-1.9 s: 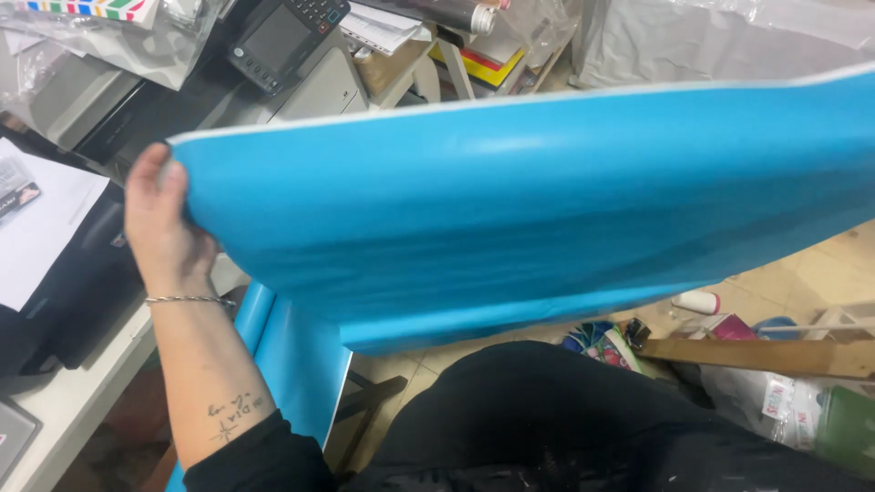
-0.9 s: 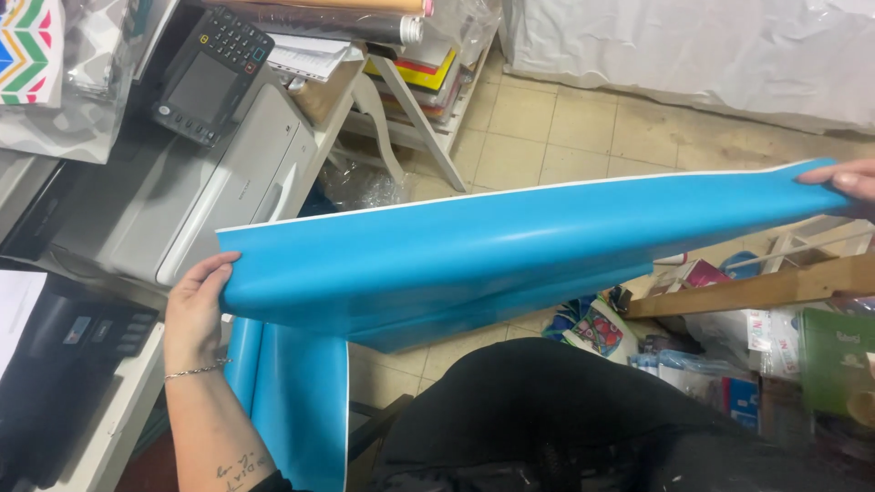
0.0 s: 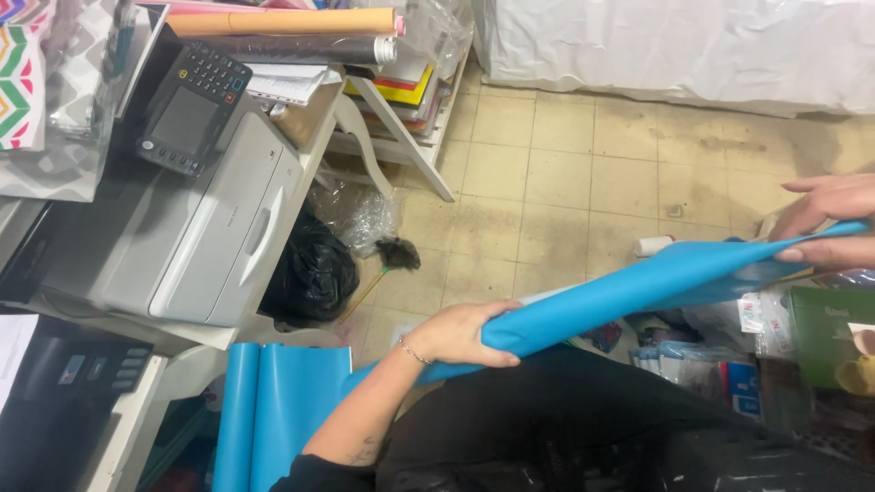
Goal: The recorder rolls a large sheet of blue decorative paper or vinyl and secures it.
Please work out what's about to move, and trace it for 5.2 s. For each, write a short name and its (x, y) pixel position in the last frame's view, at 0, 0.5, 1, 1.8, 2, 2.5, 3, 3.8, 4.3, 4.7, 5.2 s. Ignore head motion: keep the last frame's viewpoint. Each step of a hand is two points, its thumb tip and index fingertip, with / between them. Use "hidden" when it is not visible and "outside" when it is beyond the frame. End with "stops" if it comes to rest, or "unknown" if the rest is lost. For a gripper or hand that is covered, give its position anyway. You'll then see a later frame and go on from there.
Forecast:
large blue vinyl sheet with white backing: (588, 303) (566, 336) (550, 341) (583, 289) (612, 255) (612, 203) (572, 170) (573, 131) (596, 115) (582, 118) (583, 132)
left hand: (509, 365)/(516, 303) (494, 373)/(503, 347) (465, 385)/(482, 351) (473, 345)/(480, 315) (530, 315)/(530, 273) (518, 262)/(512, 273) (498, 222)/(495, 206) (528, 201)/(525, 201) (546, 198)/(531, 188) (535, 188)/(521, 169) (544, 188)/(534, 172)
right hand: (796, 256)/(788, 245) (740, 320)/(717, 252) (653, 348)/(635, 322) (683, 271)/(661, 264) (692, 240)/(674, 239) (708, 158)/(694, 148) (640, 155)/(605, 169) (615, 116)/(592, 109) (649, 92)/(631, 98) (641, 86)/(620, 94) (629, 116)/(600, 126)

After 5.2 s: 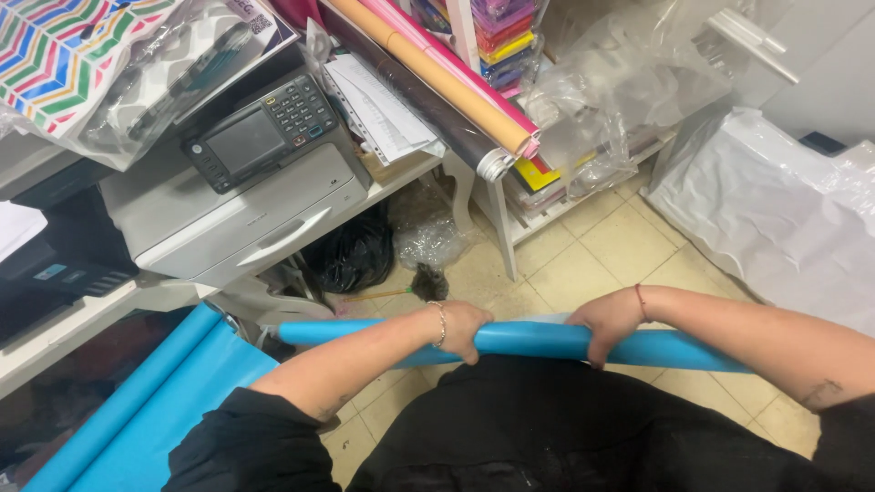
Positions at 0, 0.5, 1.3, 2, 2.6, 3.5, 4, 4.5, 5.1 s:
large blue vinyl sheet with white backing: (547, 340) (540, 346) (578, 323) (557, 340) (513, 335) (546, 322) (588, 312) (573, 297) (547, 332)
left hand: (471, 365)/(484, 337) (460, 388)/(469, 369) (370, 343)/(381, 329) (446, 339)/(451, 275) (426, 352)/(442, 325) (404, 374)/(422, 358) (383, 385)/(394, 364) (328, 274)/(329, 283) (302, 313)/(312, 321)
right hand: (593, 365)/(570, 346) (590, 354)/(580, 333) (674, 330)/(662, 310) (648, 361)/(630, 348) (711, 351)/(709, 332) (761, 256)/(745, 266) unknown

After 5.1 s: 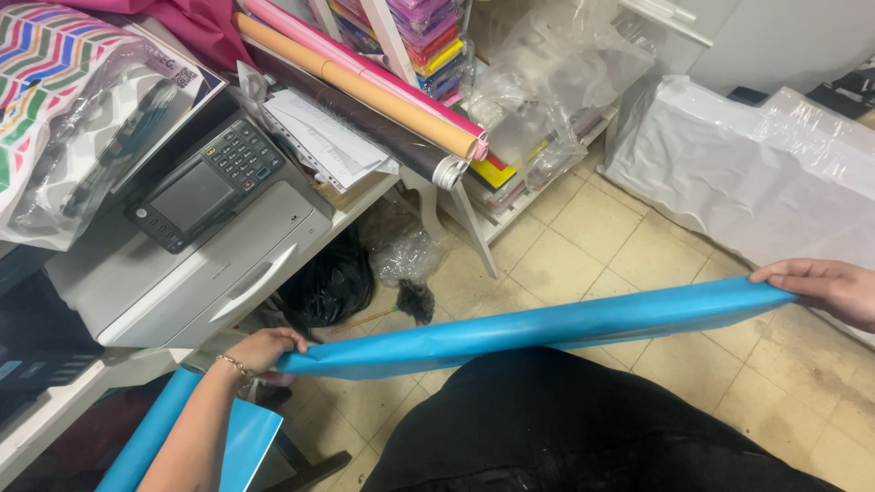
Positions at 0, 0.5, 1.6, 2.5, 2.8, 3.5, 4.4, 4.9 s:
large blue vinyl sheet with white backing: (540, 329) (560, 344) (539, 360) (568, 364) (560, 360) (547, 347) (521, 348) (518, 339)
left hand: (294, 343)/(306, 349) (347, 413)/(339, 373) (461, 392)/(471, 356) (389, 387)/(403, 365) (473, 371)/(487, 337) (492, 380)/(489, 344) (452, 376)/(464, 346) (463, 366)/(469, 343)
right hand: (773, 278)/(754, 283) (756, 330)/(764, 324) (623, 385)/(605, 363) (691, 384)/(654, 373) (665, 389)/(631, 381) (617, 365)/(597, 351) (609, 373)/(589, 348) (601, 357)/(576, 342)

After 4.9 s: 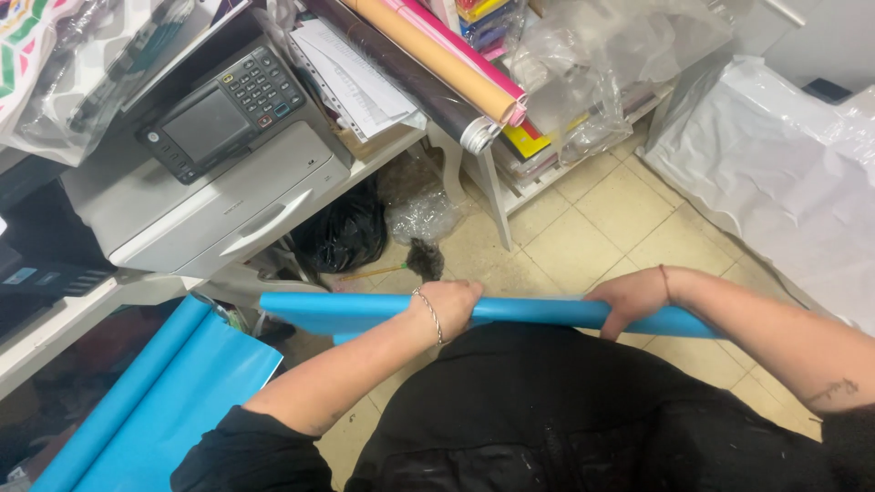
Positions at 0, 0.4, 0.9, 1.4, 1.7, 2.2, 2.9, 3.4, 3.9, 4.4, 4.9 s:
large blue vinyl sheet with white backing: (520, 312) (531, 313) (529, 319) (523, 360) (500, 389) (449, 436) (413, 437) (416, 415) (430, 394) (426, 394) (415, 414)
left hand: (462, 334)/(470, 312) (480, 313)/(483, 294) (494, 363)/(499, 338) (484, 374)/(482, 357) (471, 440)/(463, 413) outside/(395, 463) outside/(382, 478) (404, 460)/(391, 437) (413, 447)/(396, 425) (421, 460)/(403, 433) (413, 459)/(391, 442)
right hand: (601, 336)/(577, 320) (624, 339)/(598, 330) (612, 301)/(601, 281) (627, 355)/(600, 354) (596, 360)/(576, 349) (528, 418)/(508, 400) (478, 398)/(455, 378) (484, 375)/(468, 375) (492, 350)/(474, 340) (469, 340)/(447, 333) (468, 357)/(447, 346)

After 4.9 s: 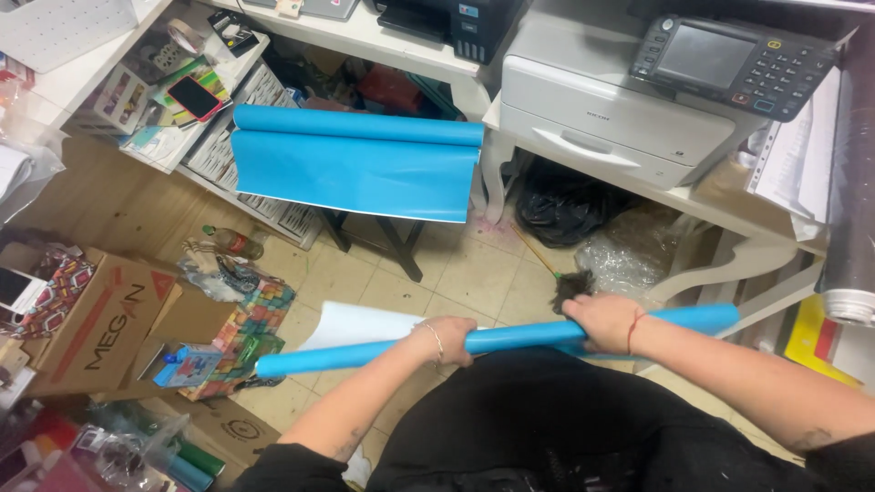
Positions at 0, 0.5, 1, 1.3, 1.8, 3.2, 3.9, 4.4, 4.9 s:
large blue vinyl sheet with white backing: (503, 339) (508, 339) (501, 337) (499, 332) (498, 322) (298, 238) (25, 323) outside (4, 307)
left hand: (469, 357)/(467, 332) (460, 371)/(464, 343) (463, 353)/(464, 329) (475, 337)/(475, 317) (474, 341)/(477, 318) (294, 221)/(283, 220) (142, 290)/(131, 297) (85, 324)/(82, 334) (61, 314)/(63, 327)
right hand: (584, 360)/(576, 336) (582, 345)/(574, 318) (584, 363)/(562, 344) (575, 361)/(561, 346) (565, 333)/(559, 306) (618, 218)/(593, 226) (380, 264)/(384, 256) (234, 243)/(232, 234) (1, 174)/outside

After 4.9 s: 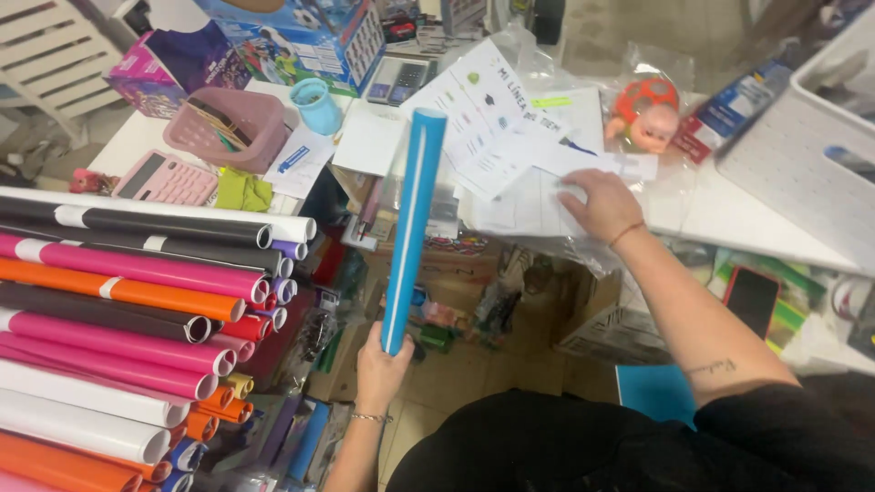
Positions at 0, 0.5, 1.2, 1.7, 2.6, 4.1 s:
large blue vinyl sheet with white backing: (406, 267) (409, 275) (446, 269) (441, 281) (438, 285) (431, 294)
white paper strip: (574, 159) (577, 126) (441, 282) (477, 305) (467, 298) (441, 307)
left hand: (409, 334)/(395, 338) (413, 319)/(398, 311) (453, 293)/(442, 283) (440, 302)/(424, 283) (440, 313)/(412, 258) (430, 349)/(444, 320)
right hand: (561, 197)/(565, 184) (543, 177)/(561, 149) (450, 280)/(446, 282) (468, 281)/(479, 297) (452, 273)/(451, 277) (454, 311)/(467, 300)

